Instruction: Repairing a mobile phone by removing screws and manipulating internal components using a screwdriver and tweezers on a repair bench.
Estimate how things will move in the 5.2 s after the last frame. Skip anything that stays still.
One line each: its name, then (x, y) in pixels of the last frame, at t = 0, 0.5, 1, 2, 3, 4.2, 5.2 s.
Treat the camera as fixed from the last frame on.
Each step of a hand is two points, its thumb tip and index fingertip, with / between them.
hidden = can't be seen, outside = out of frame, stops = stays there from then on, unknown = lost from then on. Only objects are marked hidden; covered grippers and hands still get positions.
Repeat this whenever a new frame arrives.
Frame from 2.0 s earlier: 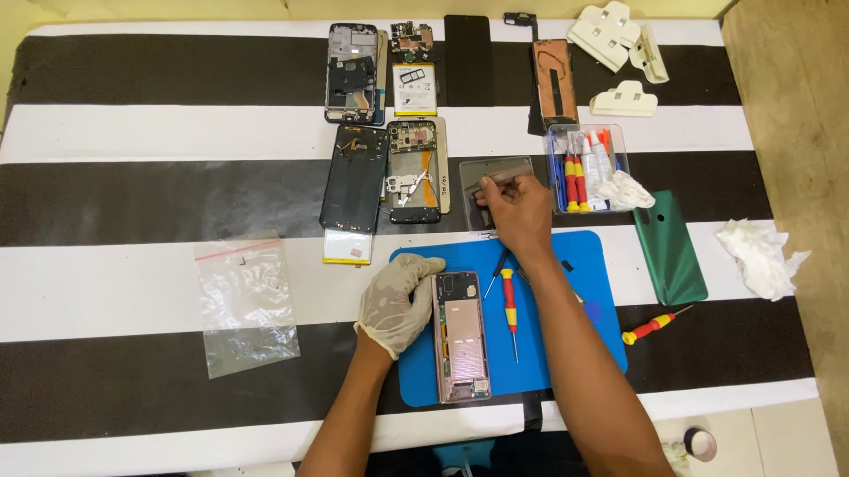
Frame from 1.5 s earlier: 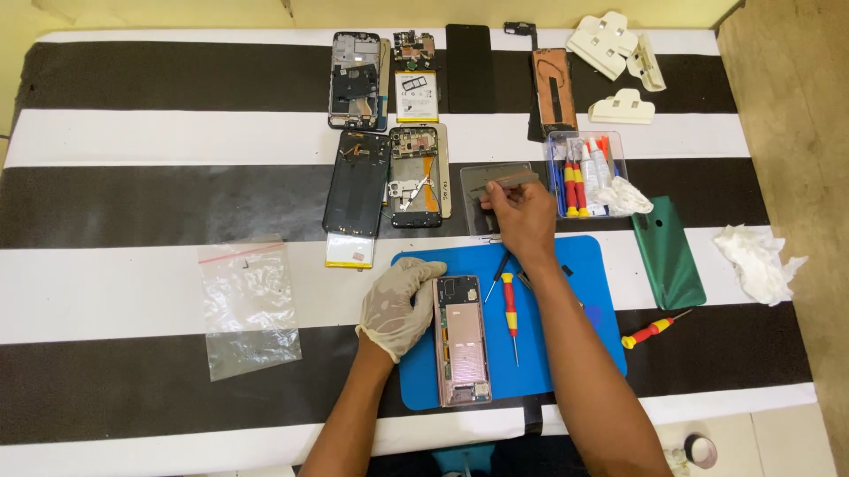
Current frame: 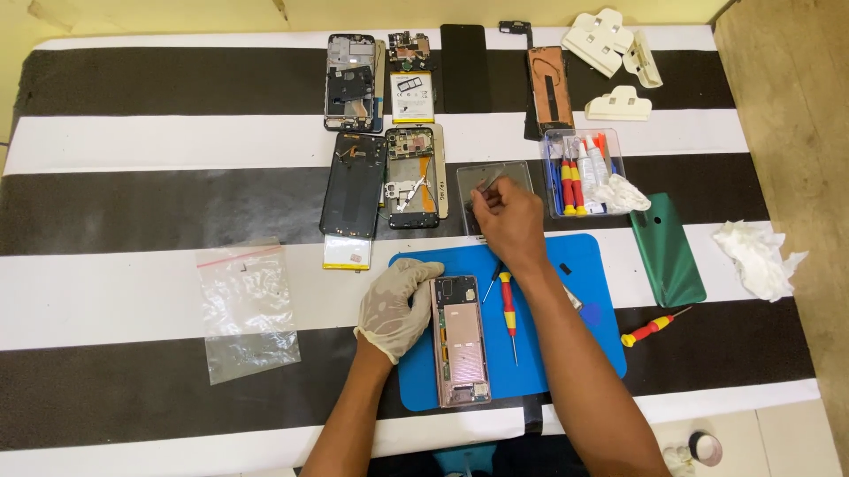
metal tweezers: (487, 188) (493, 184) (505, 183) (501, 186) (568, 340) (559, 336) (555, 330)
right hand: (472, 191)/(482, 196) (475, 189)/(485, 196) (487, 186)/(494, 188) (483, 190)/(486, 191) (549, 343)/(550, 336) (547, 330)/(537, 336) (535, 329)/(532, 341)

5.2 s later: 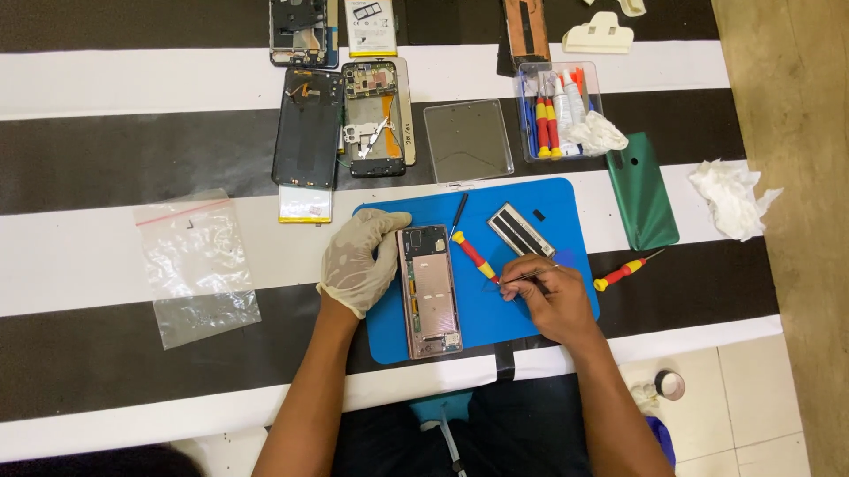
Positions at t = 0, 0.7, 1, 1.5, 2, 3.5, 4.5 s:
metal tweezers: (528, 277) (519, 231) (477, 208) (479, 205) (482, 206) (476, 209) (473, 210)
left hand: (388, 231)/(408, 216) (389, 231)/(407, 216) (389, 229)/(408, 214) (388, 231)/(407, 215) (387, 231)/(406, 215) (423, 259)/(413, 225) (427, 262)/(416, 223)
right hand: (508, 277)/(506, 290) (496, 241)/(492, 239) (466, 211)/(462, 211) (470, 205)/(467, 204) (472, 208)/(468, 205) (467, 209)/(463, 207) (462, 211)/(460, 210)

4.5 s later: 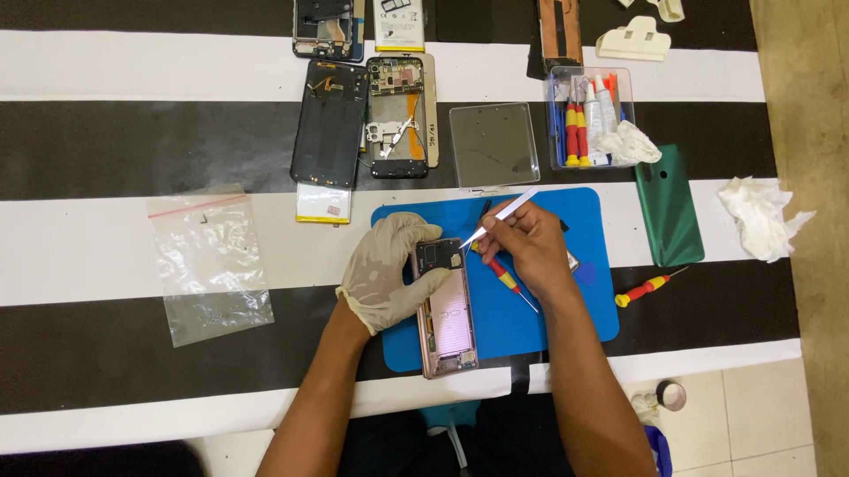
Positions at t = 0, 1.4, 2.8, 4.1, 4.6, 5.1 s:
metal tweezers: (497, 219) (502, 275) (511, 250) (504, 234) stops
small black screwdriver: (482, 220) (482, 220) (464, 219) (451, 218) stops
left hand: (448, 271)/(438, 230) (438, 245)/(440, 233) stops
right hand: (487, 220)/(484, 218) (481, 275)/(477, 276) (496, 256)/(493, 247) (489, 234)/(484, 229) stops

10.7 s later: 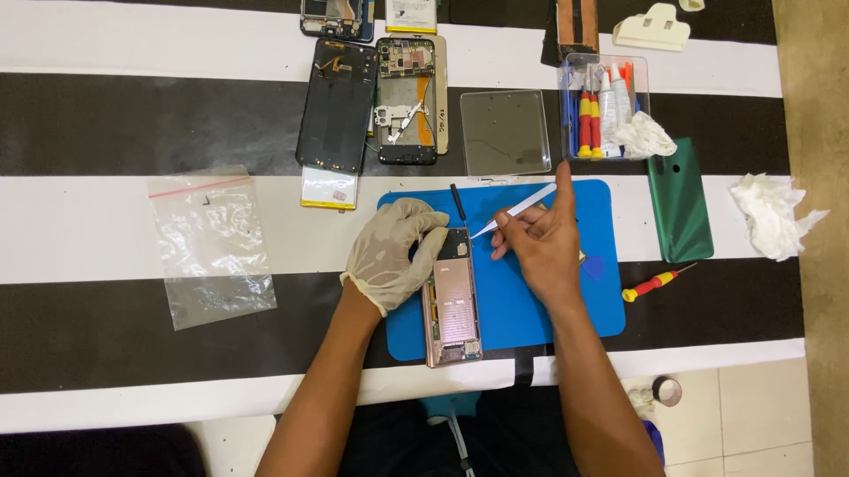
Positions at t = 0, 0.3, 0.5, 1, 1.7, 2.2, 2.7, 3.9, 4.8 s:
metal tweezers: (513, 212) (510, 210) (510, 211) (507, 210) (509, 209) (510, 210) (508, 210) (586, 197) (513, 221)
red and yellow screwdriver: (518, 251) (518, 251) (518, 251) (518, 251) (518, 251) (518, 251) (518, 251) (518, 251) (498, 263)
right hand: (504, 219)/(561, 166) (502, 218)/(550, 164) (501, 218)/(549, 164) (499, 218)/(546, 164) (501, 217)/(547, 163) (500, 217)/(546, 163) (501, 219)/(546, 164) (572, 204)/(650, 156) (498, 278)/(518, 213)

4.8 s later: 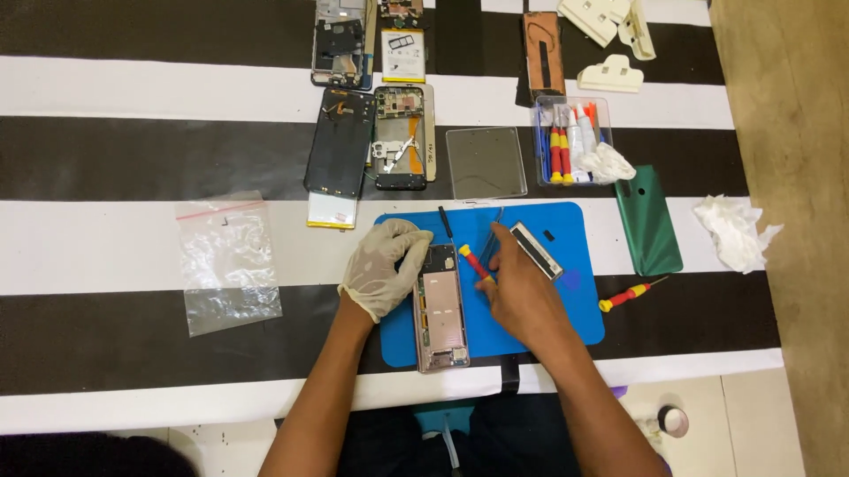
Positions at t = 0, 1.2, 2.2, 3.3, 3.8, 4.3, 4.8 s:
red and yellow screwdriver: (484, 277) (486, 220) (488, 225) (474, 231) (484, 228) stops
left hand: (426, 240)/(430, 240) (426, 238)/(431, 239) (424, 238)/(429, 238) (417, 234)/(424, 221) stops
right hand: (481, 287)/(497, 228) (480, 232)/(517, 195) (483, 234)/(518, 200) (468, 237)/(485, 217) (480, 230)/(505, 207) stops

